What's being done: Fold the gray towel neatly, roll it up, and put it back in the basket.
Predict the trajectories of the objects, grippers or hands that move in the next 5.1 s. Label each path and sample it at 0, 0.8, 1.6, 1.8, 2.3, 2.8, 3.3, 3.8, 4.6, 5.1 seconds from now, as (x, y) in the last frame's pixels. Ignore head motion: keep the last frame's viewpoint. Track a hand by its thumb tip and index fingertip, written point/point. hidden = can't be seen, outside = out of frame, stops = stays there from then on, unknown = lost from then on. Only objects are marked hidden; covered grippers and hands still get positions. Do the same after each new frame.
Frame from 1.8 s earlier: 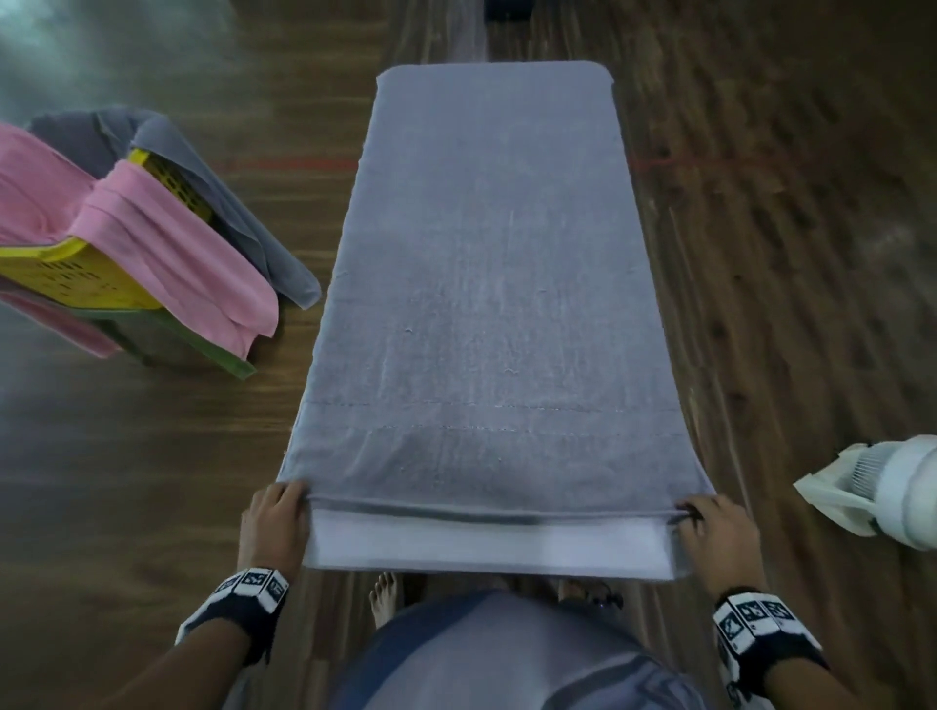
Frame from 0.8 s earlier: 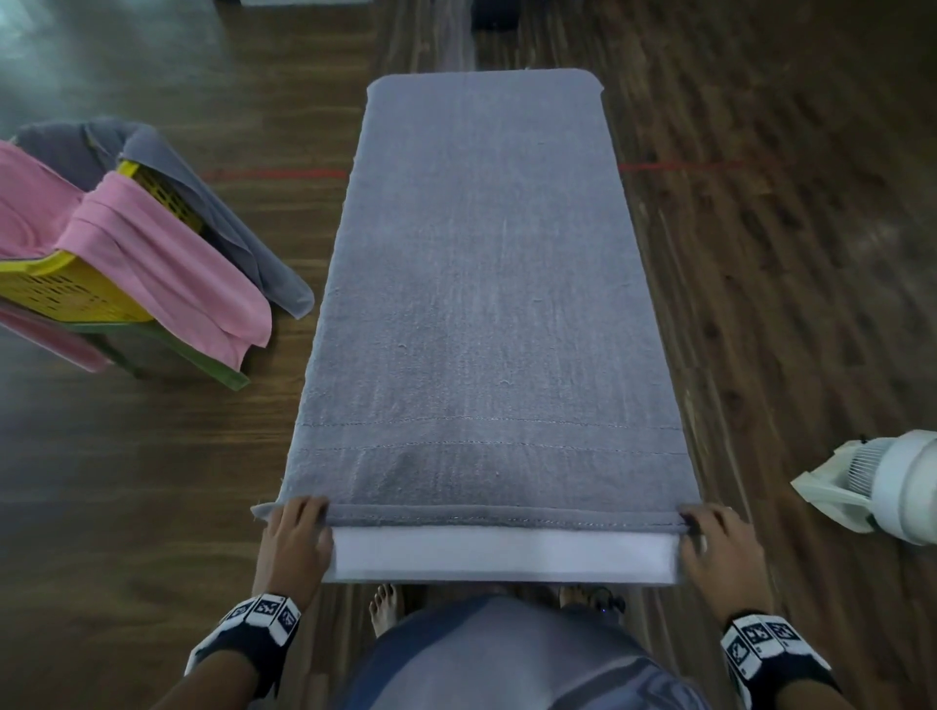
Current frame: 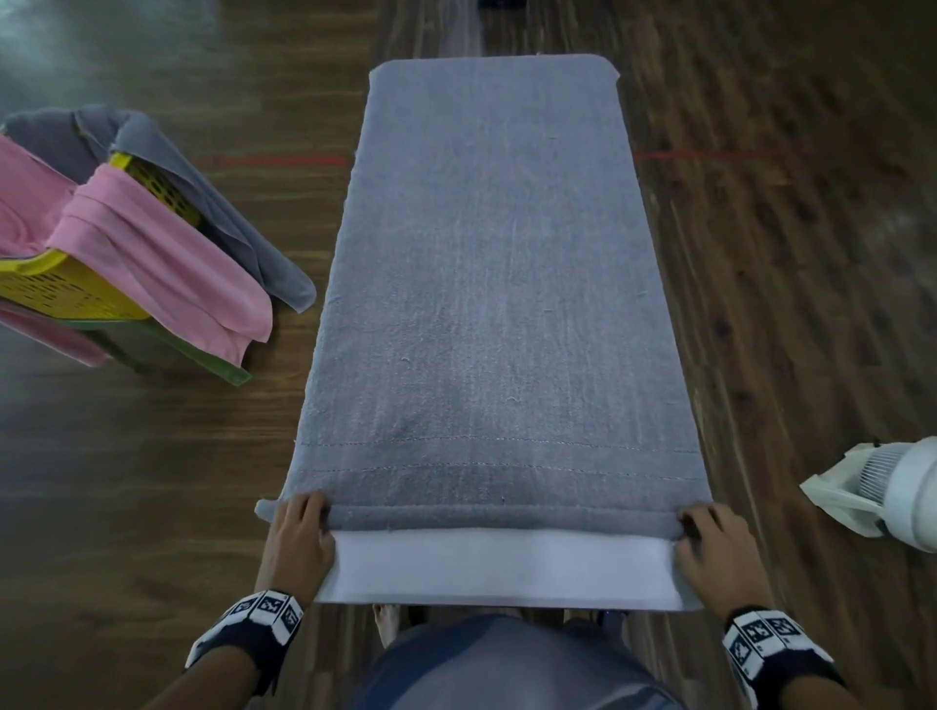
left hand: (321, 538)/(329, 517) (308, 518)/(310, 506) (313, 525)/(316, 506) (312, 543)/(325, 511) (316, 524)/(321, 505) (333, 497)/(338, 488) (332, 505)/(344, 480) (333, 541)/(338, 535) (333, 490)/(344, 468) (336, 485)/(347, 452)
right hand: (690, 557)/(685, 530) (696, 521)/(691, 509) (696, 532)/(690, 514) (681, 550)/(675, 525) (689, 518)/(683, 507) (667, 513)/(658, 501) (671, 516)/(660, 482) (673, 536)/(665, 529) (667, 496)/(660, 473) (660, 491)/(656, 470)

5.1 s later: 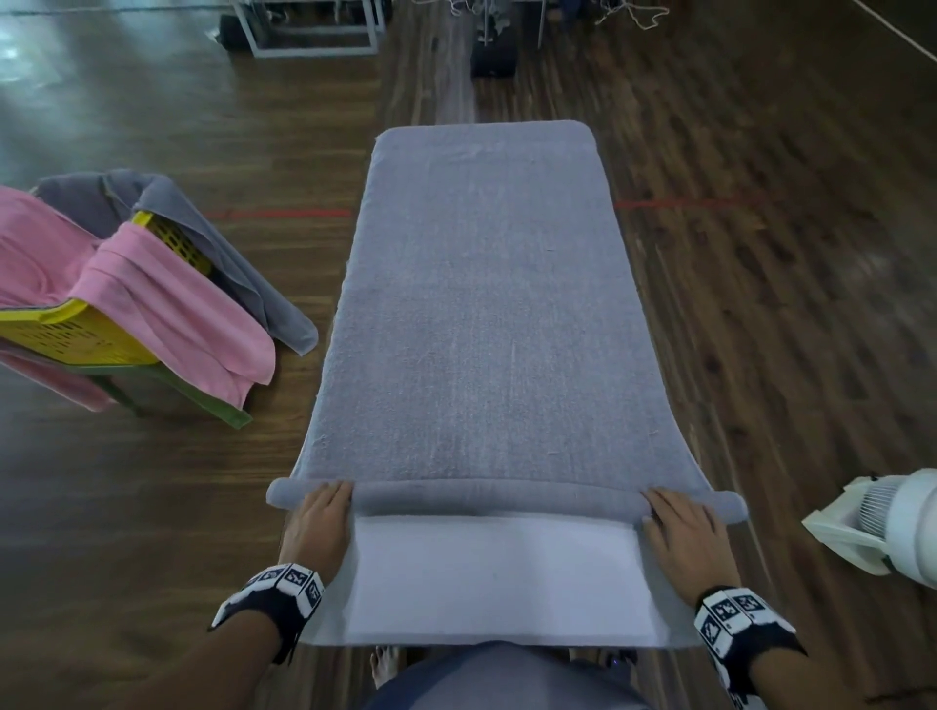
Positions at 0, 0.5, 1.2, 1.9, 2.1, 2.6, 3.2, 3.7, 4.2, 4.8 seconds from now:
gray towel: (492, 334) (491, 336) (492, 350) (492, 343) (491, 349) (490, 347) (491, 401) (493, 414) (495, 416) (496, 402)
left hand: (338, 523)/(349, 489) (347, 518)/(353, 498) (339, 541)/(346, 534) (350, 510)/(352, 495) (349, 531)/(351, 524) (341, 535)/(351, 513) (343, 598)/(344, 594) (340, 615)/(347, 591) (345, 594)/(347, 584) (352, 545)/(348, 524)
right hand: (653, 523)/(649, 502) (644, 515)/(650, 504) (651, 548)/(643, 522) (641, 512)/(643, 491) (650, 543)/(643, 516) (650, 540)/(636, 511) (657, 573)/(653, 559) (667, 598)/(663, 568) (669, 581)/(661, 562) (656, 546)/(654, 522)

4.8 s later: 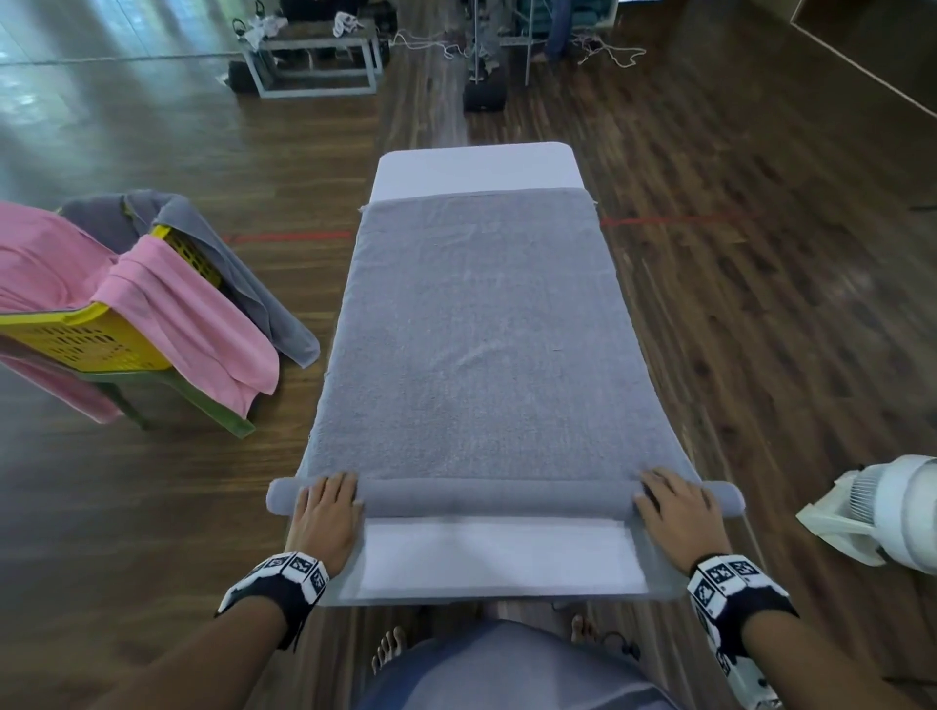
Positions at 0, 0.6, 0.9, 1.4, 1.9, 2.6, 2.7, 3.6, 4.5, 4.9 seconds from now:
gray towel: (489, 373) (491, 378) (490, 370) (491, 376) (491, 382) (493, 393) (491, 389) (490, 411) (495, 413) (497, 417)
left hand: (358, 505)/(354, 490) (359, 542)/(354, 505) (358, 479)/(357, 459) (361, 509)/(356, 483) (360, 513)/(361, 484) (357, 479)/(356, 461) (365, 484)/(355, 455) (359, 514)/(361, 496) (373, 476)/(373, 457) (376, 468)/(376, 452)
right hand: (640, 500)/(638, 481) (638, 531)/(631, 504) (633, 477)/(630, 455) (629, 491)/(626, 460) (624, 512)/(620, 477) (634, 469)/(624, 457) (629, 469)/(629, 448) (624, 502)/(621, 476) (636, 477)/(624, 456) (634, 480)/(625, 455)

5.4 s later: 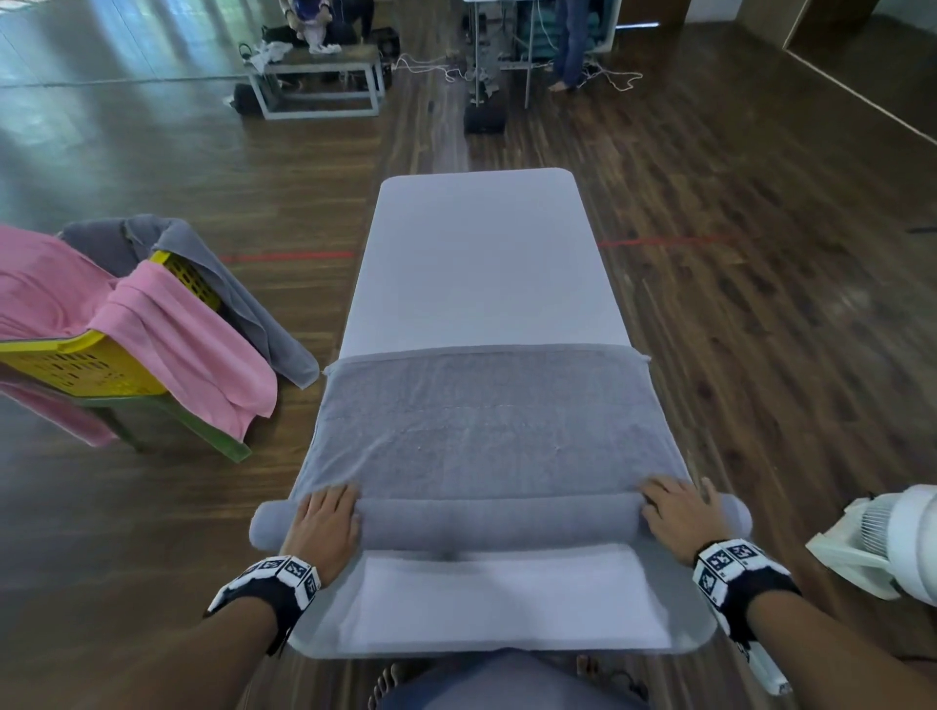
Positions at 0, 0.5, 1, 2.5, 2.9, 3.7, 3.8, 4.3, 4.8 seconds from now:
gray towel: (496, 468) (500, 462) (502, 481) (505, 443) (509, 429) (513, 494) (488, 481) hidden hidden
left hand: (361, 510)/(359, 493) (383, 515)/(370, 483) (372, 531)/(376, 501) (377, 461)/(365, 425) (424, 492)/(409, 490) (505, 610)/(507, 595) (462, 648)/(465, 641) unknown
right hand: (640, 503)/(631, 490) (619, 515)/(626, 477) (634, 533)/(623, 502) (621, 461)/(630, 433) (586, 496)/(606, 494) (492, 529)/(528, 454) (466, 503)/(490, 450) unknown

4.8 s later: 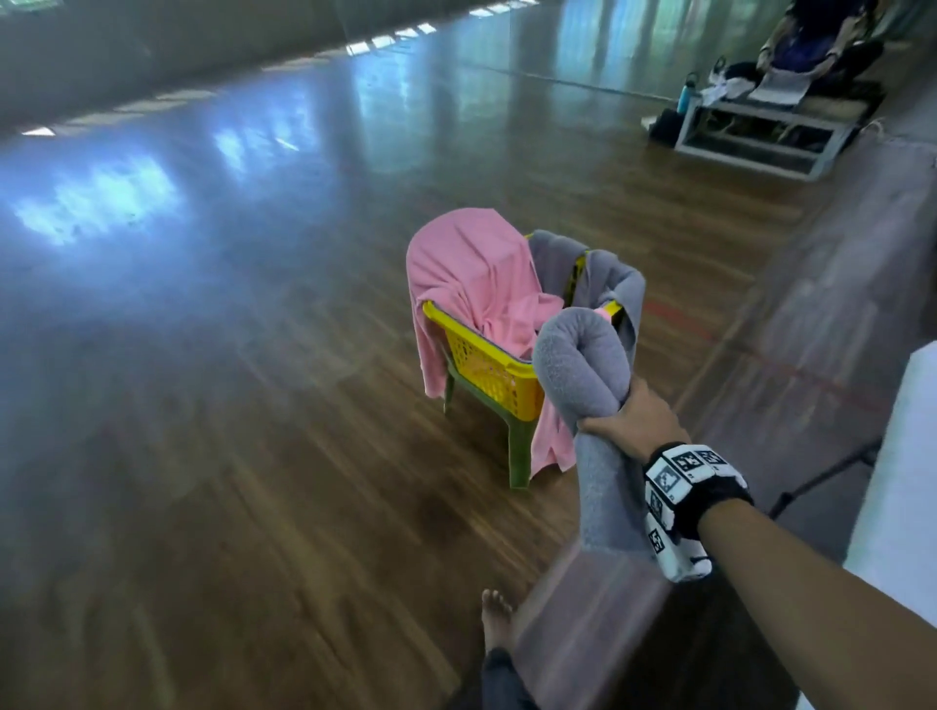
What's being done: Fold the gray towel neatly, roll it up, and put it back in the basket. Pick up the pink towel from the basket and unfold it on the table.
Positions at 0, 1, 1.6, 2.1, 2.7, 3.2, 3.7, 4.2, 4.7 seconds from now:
pink towel: (550, 436) (550, 436) (550, 436) (550, 436) (572, 374) (586, 356) (636, 235) (814, 194) (849, 228)

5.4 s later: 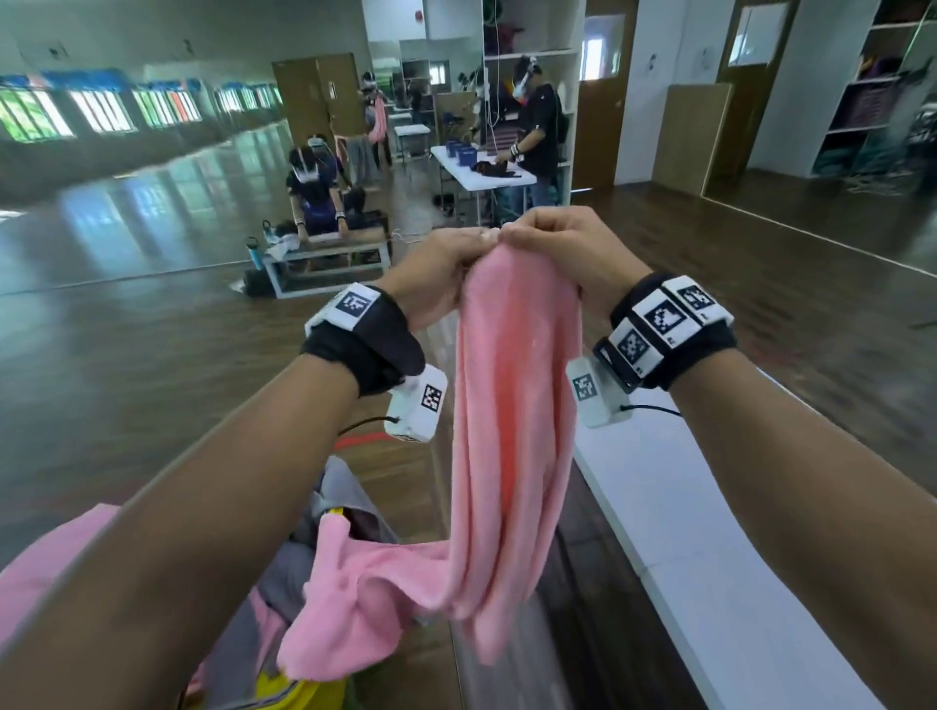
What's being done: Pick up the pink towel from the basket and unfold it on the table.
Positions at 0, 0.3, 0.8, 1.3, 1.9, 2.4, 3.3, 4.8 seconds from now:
pink towel: (505, 454) (514, 492) (515, 527) (541, 505) (505, 563) (511, 547) (508, 552) (502, 526)
left hand: (501, 242)/(513, 256) (517, 252)/(518, 277) (520, 324)/(511, 348) (512, 372)/(525, 398) (514, 380)/(512, 406) (523, 411)/(517, 448) (506, 369)/(510, 403) (513, 374)/(481, 421)
right hand: (499, 234)/(504, 254) (530, 261)/(525, 291) (518, 335)/(523, 354) (566, 316)/(569, 354) (514, 405)/(516, 427) (550, 358)/(532, 380) (509, 406)/(511, 429) (552, 360)/(555, 390)

